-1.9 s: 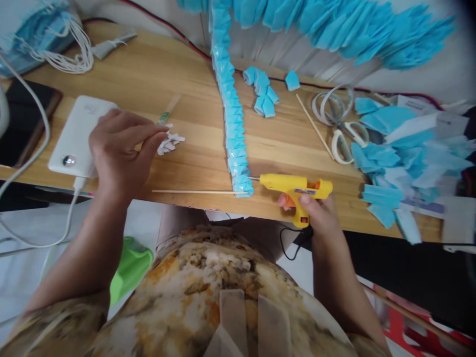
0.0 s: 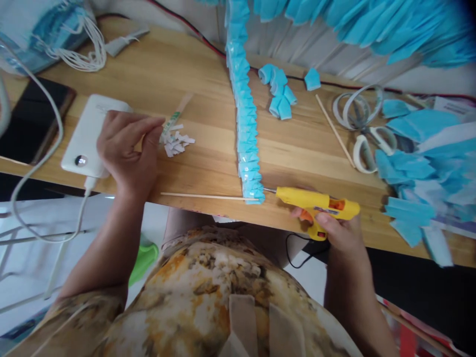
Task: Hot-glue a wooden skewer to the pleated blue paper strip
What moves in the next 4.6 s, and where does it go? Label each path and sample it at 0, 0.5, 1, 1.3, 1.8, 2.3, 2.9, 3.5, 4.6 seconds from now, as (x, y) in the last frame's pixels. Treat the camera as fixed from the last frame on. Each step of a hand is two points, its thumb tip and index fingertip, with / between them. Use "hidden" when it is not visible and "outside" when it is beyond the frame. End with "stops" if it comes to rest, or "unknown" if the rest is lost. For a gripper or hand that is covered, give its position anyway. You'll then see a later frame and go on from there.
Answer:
yellow hot glue gun: (315, 205) (316, 205) (316, 205) (315, 204) (322, 201) (336, 168) (327, 173) (346, 166) (339, 171)
left hand: (161, 124)/(164, 122) (145, 122)/(154, 152) (208, 196)/(213, 187) (215, 199)/(220, 191) (214, 197)/(219, 190) (272, 233)/(279, 207) (307, 230)/(292, 220) (293, 213)/(258, 234) (143, 130)/(146, 146)
right hand: (309, 211)/(300, 214) (310, 212)/(298, 213) (310, 211)/(296, 209) (311, 211)/(294, 204) (323, 209)/(301, 209) (346, 171)/(304, 171) (320, 197)/(288, 189) (318, 190)/(311, 201) (317, 196)/(308, 211)

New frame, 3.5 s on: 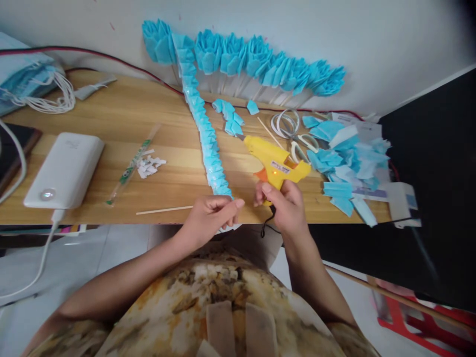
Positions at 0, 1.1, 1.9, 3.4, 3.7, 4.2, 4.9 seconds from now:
yellow hot glue gun: (274, 163) (271, 167) (278, 166) (275, 168) (277, 169) (276, 169) (283, 178)
left hand: (248, 202)/(228, 227) (119, 157)/(122, 170) (120, 160)/(132, 162) (103, 162)/(118, 164) (114, 153)/(122, 145) (125, 153)/(115, 179) (140, 164)/(146, 148)
right hand: (261, 182)/(262, 192) (260, 186)/(262, 199) (264, 183)/(268, 196) (263, 185)/(270, 195) (264, 186)/(272, 196) (264, 186)/(273, 196) (285, 194)/(290, 172)

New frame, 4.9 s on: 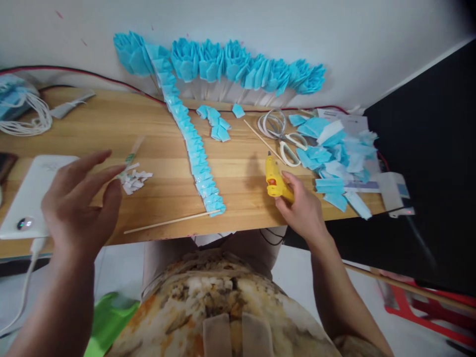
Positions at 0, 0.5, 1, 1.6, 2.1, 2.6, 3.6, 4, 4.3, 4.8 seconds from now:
yellow hot glue gun: (274, 179) (274, 175) (284, 165) (262, 167) (254, 171) (258, 174) (276, 161) (275, 162) (274, 162) (295, 146)
left hand: (122, 182)/(126, 165) (155, 201)/(164, 197) (161, 202)/(171, 197) (175, 213)/(177, 209) (171, 220)/(178, 217) (164, 226)/(170, 237) (205, 191)/(202, 193) (118, 163)/(112, 172) (123, 166)/(118, 175) (134, 172)/(124, 170)
right hand: (278, 195)/(280, 173) (281, 186)/(280, 167) (289, 174)/(284, 173) (270, 180)/(267, 179) (258, 179)/(262, 184) (262, 183)/(262, 186) (280, 172)/(274, 173) (279, 175)/(275, 174) (277, 175)/(273, 173) (294, 169)/(284, 166)

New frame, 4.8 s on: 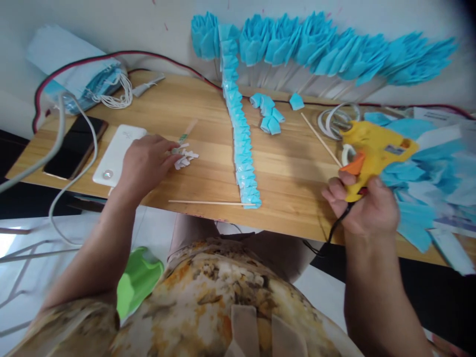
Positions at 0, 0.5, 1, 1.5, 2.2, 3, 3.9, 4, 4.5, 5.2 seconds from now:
yellow hot glue gun: (378, 149) (316, 130) (304, 166) (293, 177) (295, 176) (294, 172) (293, 164) stops
left hand: (184, 151)/(175, 148) (191, 164)/(194, 148) (223, 203)/(224, 203) stops
right hand: (368, 178)/(350, 172) (323, 140)/(312, 149) (309, 173)/(302, 182) (301, 188)/(295, 185) (304, 187)/(300, 185) (301, 181)/(297, 183) (301, 175)/(296, 179) (300, 175)/(295, 178) stops

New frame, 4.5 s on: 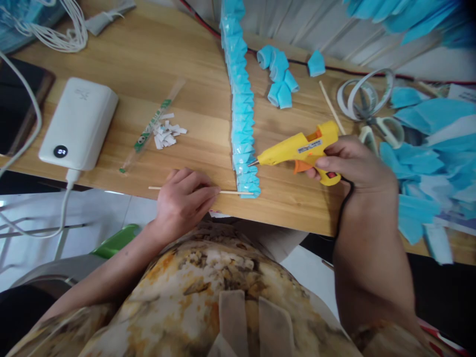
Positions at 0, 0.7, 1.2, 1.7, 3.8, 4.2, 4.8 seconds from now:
yellow hot glue gun: (304, 149) (302, 150) (308, 142) (311, 137) (314, 122) (316, 114) (302, 113)
right hand: (311, 164)/(301, 164) (311, 166)/(300, 166) (315, 158)/(304, 162) (315, 153)/(306, 158) (317, 134)/(309, 146) (319, 124)/(307, 138) (304, 124)/(296, 139)

